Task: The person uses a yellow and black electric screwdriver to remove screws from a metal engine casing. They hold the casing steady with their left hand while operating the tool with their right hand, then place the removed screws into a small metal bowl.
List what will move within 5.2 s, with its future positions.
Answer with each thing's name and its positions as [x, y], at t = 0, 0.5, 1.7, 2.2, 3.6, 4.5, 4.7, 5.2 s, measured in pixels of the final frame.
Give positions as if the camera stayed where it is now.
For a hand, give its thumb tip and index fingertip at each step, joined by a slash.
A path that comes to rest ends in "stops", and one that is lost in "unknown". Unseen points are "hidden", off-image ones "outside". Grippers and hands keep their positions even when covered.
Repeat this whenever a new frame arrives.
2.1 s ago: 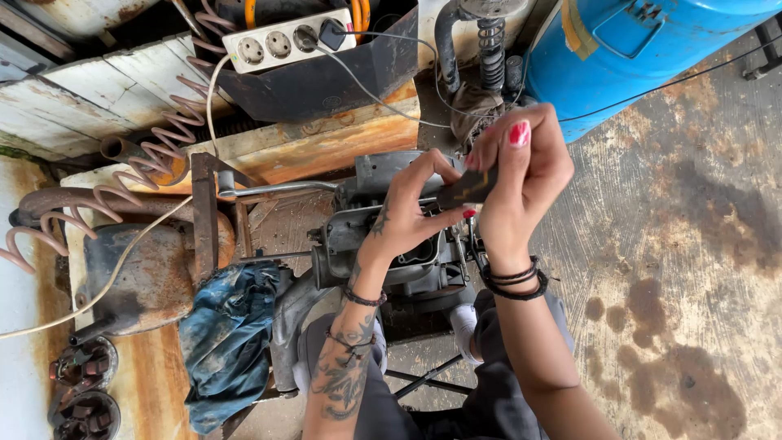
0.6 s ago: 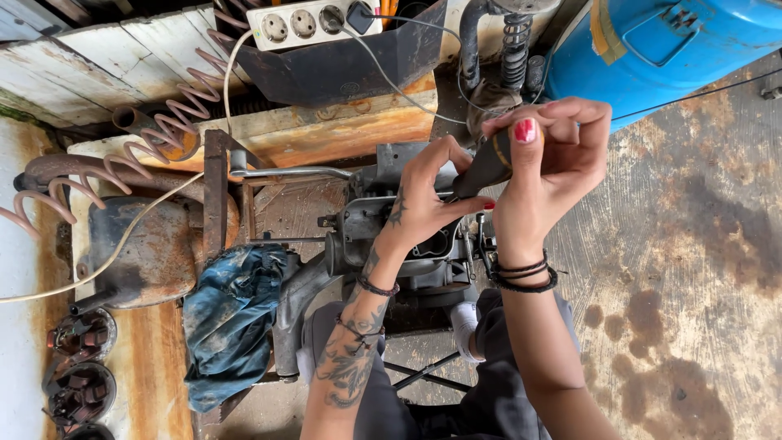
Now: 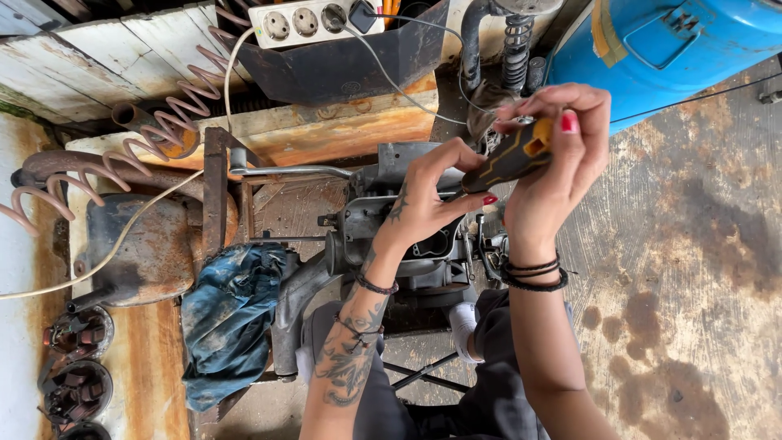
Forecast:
yellow and black screwdriver: [501, 163] [498, 156] [493, 163] [507, 160] [494, 163] [496, 190] [502, 187] [510, 180]
left hand: [497, 196]/[482, 175] [479, 185]/[491, 155] [486, 194]/[481, 169] [475, 184]/[485, 162] [491, 202]/[491, 156] [511, 216]/[494, 184] [492, 192]/[511, 160] [496, 199]/[491, 181]
right hand: [566, 116]/[548, 105] [542, 115]/[550, 109] [519, 131]/[515, 117] [546, 122]/[520, 113] [518, 152]/[537, 109] [569, 124]/[550, 164] [575, 122]/[557, 164] [534, 129]/[539, 129]

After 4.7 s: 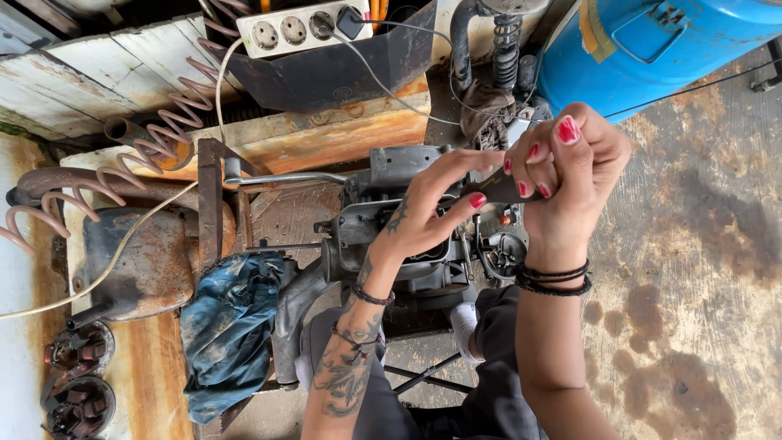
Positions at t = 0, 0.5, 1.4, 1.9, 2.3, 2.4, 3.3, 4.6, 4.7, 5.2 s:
yellow and black screwdriver: [494, 189] [501, 182] [494, 175] [486, 164] [485, 158] stops
left hand: [484, 194]/[503, 161] [489, 201]/[483, 183] [473, 189]/[482, 175] [482, 190]/[459, 179] [474, 189]/[469, 159] [464, 185]/[472, 165] [464, 188]/[469, 171] [479, 191]/[460, 173] [481, 192]/[458, 169] [480, 194]/[468, 161]
right hand: [562, 123]/[547, 165] [521, 132]/[527, 131] [504, 124]/[517, 97] [484, 134]/[548, 86] [490, 130]/[545, 91] [491, 129]/[538, 94] [498, 137]/[510, 110] [483, 150]/[490, 111] [490, 151]/[495, 107] [737, 58]/[761, 40]

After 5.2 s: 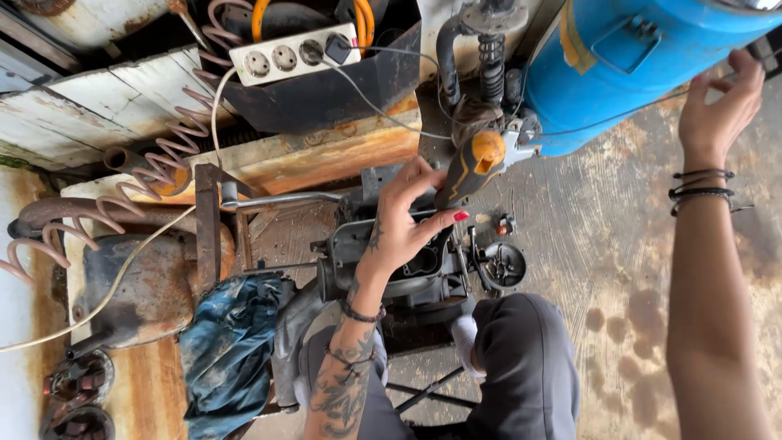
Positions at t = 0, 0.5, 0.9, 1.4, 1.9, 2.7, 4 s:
yellow and black screwdriver: [468, 171] [428, 180] [431, 180] [431, 177] [455, 176] [471, 178] [463, 186]
left hand: [465, 212]/[452, 181] [454, 213]/[434, 160] [457, 214]/[438, 169] [452, 208]/[428, 150] [458, 211]/[433, 190] [458, 208]/[452, 184] [463, 221]/[443, 197]
right hand: [708, 69]/[729, 52] [701, 68]/[717, 60] [698, 56]/[718, 51] [655, 29]/[647, 28] [436, 161]/[438, 156] [460, 159]/[471, 145] [471, 164]/[494, 139]

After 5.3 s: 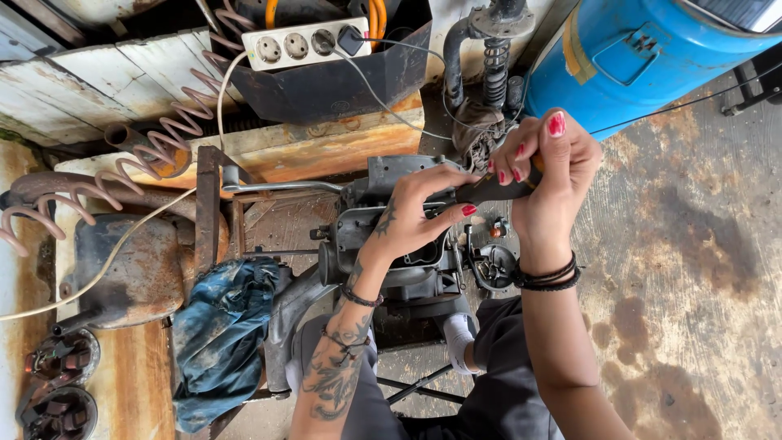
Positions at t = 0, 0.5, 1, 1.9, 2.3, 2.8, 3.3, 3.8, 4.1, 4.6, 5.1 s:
yellow and black screwdriver: [491, 186] [489, 179] [493, 179] [501, 184] [497, 175] [497, 164] [490, 164] [475, 159] [491, 168] [494, 168] [489, 156]
left hand: [478, 208]/[482, 186] [481, 209]/[460, 180] [468, 196]/[476, 180] [419, 178]/[414, 166] [408, 184]/[405, 146] [414, 182]/[405, 147] [413, 184]/[405, 150] stops
right hand: [559, 120]/[522, 162] [527, 122]/[510, 127] [524, 126]/[512, 117] [539, 173]/[523, 127] [573, 123]/[557, 114] [537, 116]/[539, 131] [543, 124]/[533, 88] [530, 125]/[495, 113] [575, 122]/[528, 129] [550, 122]/[545, 130] [527, 122]/[512, 102]

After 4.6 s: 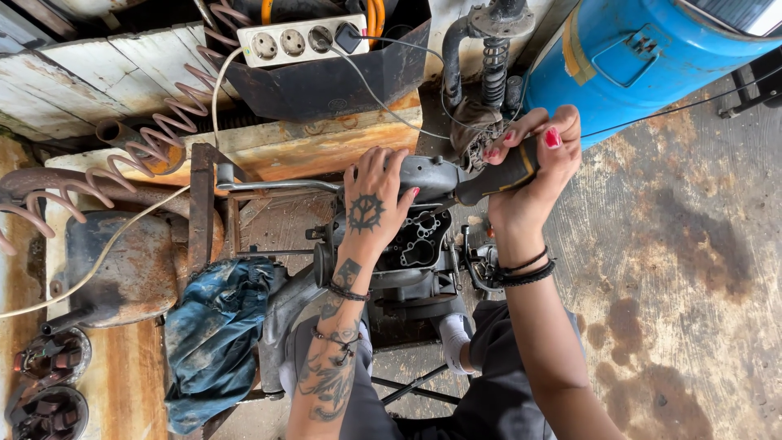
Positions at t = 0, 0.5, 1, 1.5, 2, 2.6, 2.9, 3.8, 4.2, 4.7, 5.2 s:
yellow and black screwdriver: [496, 175] [490, 161] [490, 166] [484, 180] [483, 172] [492, 194] [490, 187] [482, 182] [476, 170] [462, 172] [468, 177]
right hand: [554, 129]/[548, 137] [530, 128]/[515, 107] [540, 126]/[508, 99] [522, 143]/[525, 148] [545, 125]/[498, 134] [516, 172]/[526, 121] [534, 149]/[537, 129] [515, 150]/[525, 141] [520, 144]/[503, 129] [510, 143]/[474, 126] [480, 150]/[498, 134]

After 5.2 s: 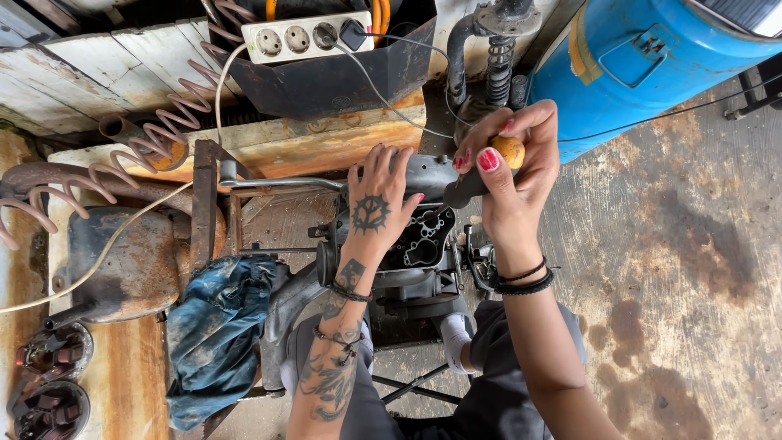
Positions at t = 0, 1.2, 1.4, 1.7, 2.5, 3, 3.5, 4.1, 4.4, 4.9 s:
yellow and black screwdriver: [475, 178] [477, 169] [480, 168] [471, 173] [490, 175] [490, 177] [491, 203] [490, 201] [478, 170] [495, 190]
left hand: [418, 195]/[409, 152] [418, 196]/[409, 152] [418, 195]/[409, 152] [418, 195]/[409, 151] [418, 196]/[408, 152] [418, 196]/[409, 152] [444, 184]/[455, 169] [466, 213]/[482, 190] [467, 206]/[457, 180] [470, 203]/[486, 185]
right hand: [489, 150]/[507, 135] [514, 141]/[482, 136] [509, 134]/[507, 107] [492, 147]/[508, 127] [544, 129]/[510, 130] [525, 142]/[517, 118] [536, 206]/[522, 207] [532, 206]/[516, 202] [490, 140]/[500, 112] [549, 157]/[519, 176]

